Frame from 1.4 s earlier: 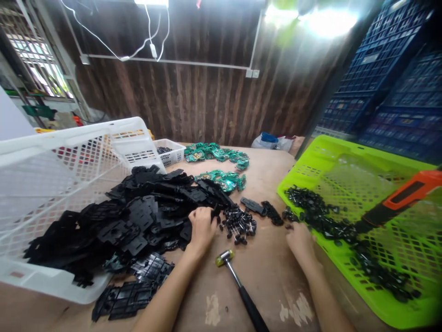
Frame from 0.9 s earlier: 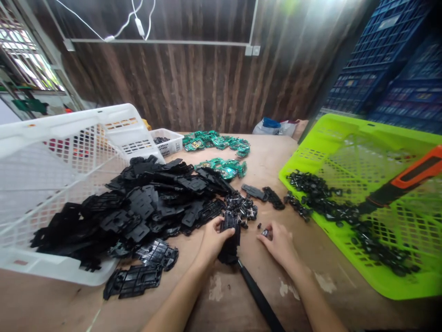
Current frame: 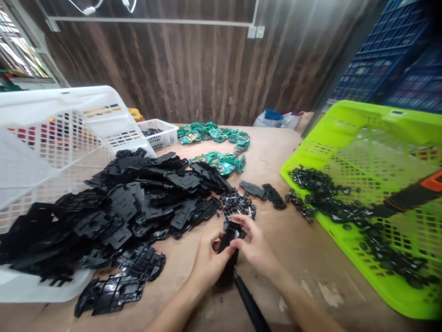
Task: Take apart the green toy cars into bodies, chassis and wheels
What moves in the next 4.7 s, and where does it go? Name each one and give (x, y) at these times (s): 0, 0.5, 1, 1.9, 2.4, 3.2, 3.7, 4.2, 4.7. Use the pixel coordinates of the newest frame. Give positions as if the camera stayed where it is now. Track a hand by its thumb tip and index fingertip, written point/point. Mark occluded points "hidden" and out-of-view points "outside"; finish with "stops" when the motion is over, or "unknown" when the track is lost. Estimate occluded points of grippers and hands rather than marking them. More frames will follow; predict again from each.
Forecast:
black toy car chassis: (229, 252) (228, 248) (213, 223) (214, 219) (204, 216) (231, 244) (241, 249) (239, 261) (251, 260)
green toy car body: hidden hidden hidden hidden (225, 165) (269, 243) (249, 248) (242, 251) (253, 251)
wheel axle with small gearbox: (235, 231) (230, 221) hidden hidden hidden hidden hidden hidden hidden
thin axle with black wheels: hidden hidden (250, 211) (234, 209) (214, 216) hidden hidden hidden hidden
left hand: (240, 245)/(236, 242) (234, 237)/(229, 227) (212, 218)/(205, 216) (213, 219)/(206, 216) (202, 216)/(195, 215) (232, 239)/(222, 220) (244, 257)/(243, 228) (246, 252)/(240, 230) (253, 259)/(244, 234)
right hand: (235, 240)/(233, 218) (246, 226)/(241, 213) (256, 211)/(253, 210) (239, 204)/(233, 198) (235, 161)/(230, 160) (268, 252)/(278, 235) (240, 258)/(250, 238) (245, 253)/(246, 231) (254, 254)/(255, 238)

